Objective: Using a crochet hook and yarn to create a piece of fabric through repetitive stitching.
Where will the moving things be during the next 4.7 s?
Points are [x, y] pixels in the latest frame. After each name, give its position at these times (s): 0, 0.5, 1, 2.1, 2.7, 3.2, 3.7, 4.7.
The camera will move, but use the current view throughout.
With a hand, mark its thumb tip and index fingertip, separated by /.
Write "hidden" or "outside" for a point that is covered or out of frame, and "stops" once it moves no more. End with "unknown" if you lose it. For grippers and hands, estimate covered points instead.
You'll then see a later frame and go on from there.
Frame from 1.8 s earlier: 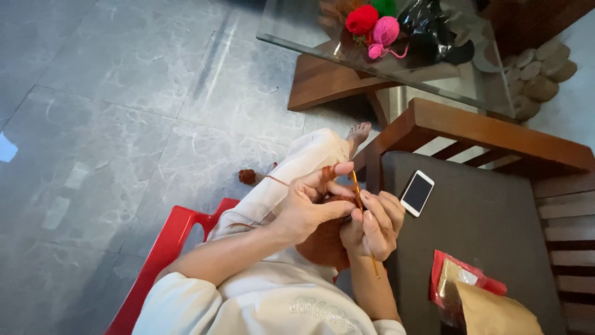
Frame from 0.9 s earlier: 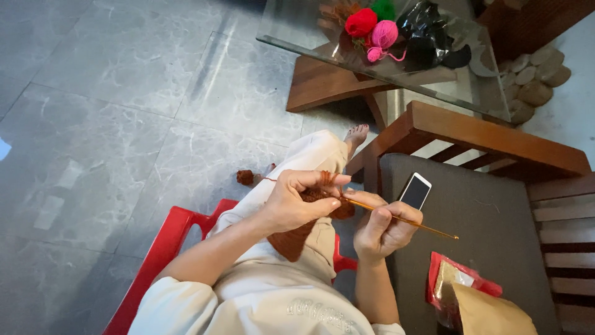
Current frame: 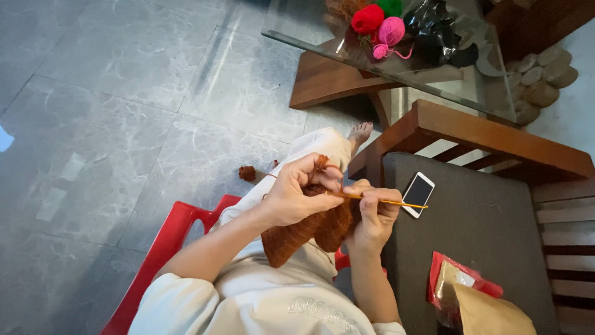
orange crochet hook: [377, 199] [379, 208] [364, 216] [400, 225] [388, 197] [386, 195] [394, 214] [390, 198]
brown crocheted fabric piece: [309, 225] [306, 224] [315, 235] [297, 225] [300, 223] [319, 223] [318, 233] [304, 227]
left hand: [343, 197]/[339, 172] [346, 198]/[320, 131] [346, 203]/[328, 139] [334, 210]/[343, 149] [339, 205]/[346, 153] [336, 204]/[333, 145] [349, 213]/[351, 151] [333, 200]/[341, 152]
right hand: [371, 197]/[372, 199] [361, 198]/[360, 200] [346, 205]/[354, 204] [395, 224]/[387, 218] [387, 199]/[378, 199] [370, 188]/[369, 194] [394, 215]/[382, 204] [393, 196]/[385, 198]

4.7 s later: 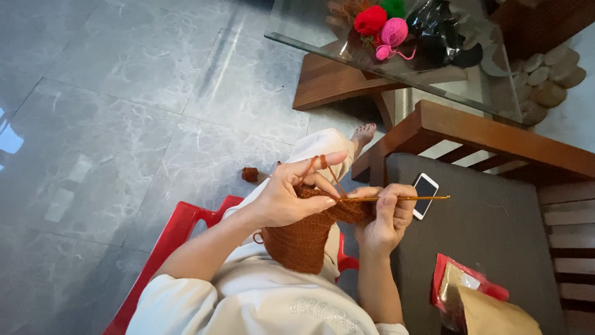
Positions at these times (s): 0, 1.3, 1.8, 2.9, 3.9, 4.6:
orange crochet hook: [392, 198] [400, 221] [376, 209] [399, 220] [401, 200] [363, 218]
brown crocheted fabric piece: [306, 227] [307, 225] [319, 223] [306, 227] [331, 234] [321, 222]
left hand: [334, 200]/[342, 152] [335, 199]/[344, 154] [347, 199]/[345, 155] [343, 199]/[352, 173] [325, 189]/[312, 198] [353, 201]/[331, 135]
right hand: [395, 197]/[387, 198] [394, 217]/[391, 217] [364, 202]/[367, 202] [397, 217]/[393, 218] [405, 196]/[405, 203] [349, 208]/[355, 211]

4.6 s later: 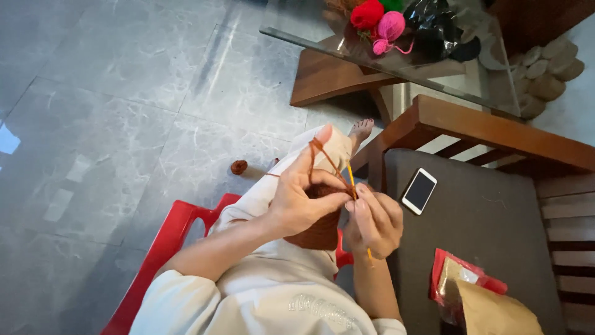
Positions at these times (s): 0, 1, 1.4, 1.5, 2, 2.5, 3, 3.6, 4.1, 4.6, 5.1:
orange crochet hook: [361, 215] [387, 209] [399, 220] [399, 218] [396, 197] [375, 194] [378, 218] [396, 197] [387, 228] [387, 221] [396, 199]
brown crocheted fabric piece: [318, 220] [311, 232] [298, 231] [297, 231] [290, 234] [301, 223] [316, 225] [304, 229] [312, 220] [311, 233] [307, 231]
left hand: [350, 198]/[327, 132] [348, 206]/[338, 139] [345, 207]/[342, 144] [345, 206]/[346, 147] [332, 218]/[361, 172] [347, 202]/[348, 147] [353, 203]/[358, 161] [338, 206]/[347, 165] [335, 193]/[340, 162] [339, 206]/[346, 162] [337, 201]/[350, 171]
right hand: [347, 205]/[352, 208] [382, 210]/[378, 207] [392, 218]/[390, 212] [392, 217]/[390, 210] [396, 197]/[389, 198] [369, 189]/[368, 191] [369, 219]/[380, 218] [405, 197]/[397, 197] [370, 214]/[363, 205] [376, 222]/[375, 214] [404, 199]/[397, 200]

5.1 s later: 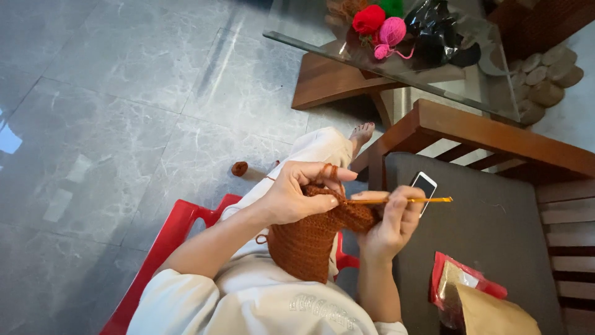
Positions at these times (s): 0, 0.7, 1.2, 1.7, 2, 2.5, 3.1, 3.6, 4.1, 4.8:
orange crochet hook: [396, 201] [396, 199] [378, 213] [386, 206] [400, 215] [394, 198] [378, 204] [377, 209] [402, 222] [383, 224]
brown crocheted fabric piece: [308, 232] [321, 222] [314, 223] [313, 231] [305, 227] [300, 228] [309, 225] [311, 231] [296, 229] [311, 233]
left hand: [339, 202]/[351, 173] [319, 185]/[312, 194] [355, 201]/[342, 135] [351, 208]/[345, 147] [346, 205]/[345, 149] [340, 209]/[354, 165] [357, 203]/[350, 141] [350, 202]/[348, 149] [339, 206]/[354, 165] [348, 195]/[342, 145]
right hand: [405, 201]/[397, 202] [402, 199]/[397, 199] [369, 209]/[371, 204] [386, 211]/[378, 205] [401, 219]/[393, 214] [399, 197]/[393, 200] [371, 202]/[372, 201] [375, 214]/[373, 205] [404, 227]/[397, 217] [377, 223]/[388, 218]

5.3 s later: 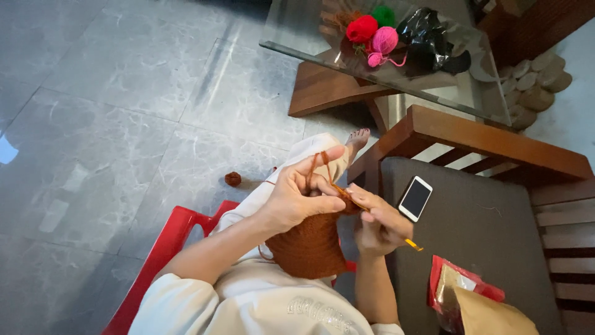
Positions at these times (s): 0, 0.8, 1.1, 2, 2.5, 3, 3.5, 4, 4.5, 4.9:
orange crochet hook: [380, 220] [399, 235] [392, 235] [378, 229] [377, 217] [364, 215] [384, 209] [392, 222] [398, 222] [404, 217]
brown crocheted fabric piece: [309, 237] [301, 240] [303, 237] [309, 234] [314, 230] [312, 233] [310, 232] [309, 233] [295, 239] [296, 232]
left hand: [344, 206]/[338, 150] [336, 209]/[350, 169] [338, 203]/[349, 164] [350, 206]/[345, 153] [351, 207]/[337, 154] [352, 203]/[345, 157] [341, 196]/[332, 148] [342, 200]/[336, 154] [332, 205]/[348, 176] [336, 205]/[350, 176]
right hand: [365, 218]/[371, 214] [389, 232]/[396, 228] [387, 233]/[394, 232] [364, 228]/[371, 227] [369, 221]/[370, 214] [348, 206]/[354, 210] [384, 215]/[384, 209] [387, 225]/[388, 220] [396, 221]/[397, 218] [399, 216]/[402, 216]

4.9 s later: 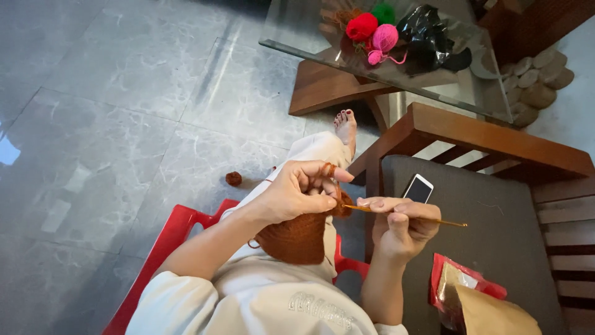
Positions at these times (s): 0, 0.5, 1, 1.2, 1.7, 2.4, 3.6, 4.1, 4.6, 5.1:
orange crochet hook: [403, 215] [388, 187] [370, 180] [377, 179] [369, 193] [365, 188] [387, 200] [391, 201] [393, 206] [362, 190]
brown crocheted fabric piece: [296, 231] [307, 223] [307, 219] [306, 213] [310, 223] [306, 222] [309, 233] [292, 236] [295, 240] [301, 233]
left hand: [335, 204]/[350, 175] [345, 198]/[352, 179] [335, 190]/[342, 174] [333, 188]/[338, 174] [340, 198]/[339, 164] [337, 192]/[336, 154] [343, 194]/[337, 145] [333, 203]/[342, 156] [328, 209]/[346, 173] [343, 202]/[342, 156]
right hand: [399, 215]/[402, 214] [394, 185]/[391, 187] [379, 175]/[374, 177] [382, 173]/[379, 177] [359, 188]/[365, 189] [368, 185]/[372, 193] [384, 195]/[387, 198] [388, 200]/[391, 202] [393, 207]/[393, 205] [361, 187]/[364, 190]

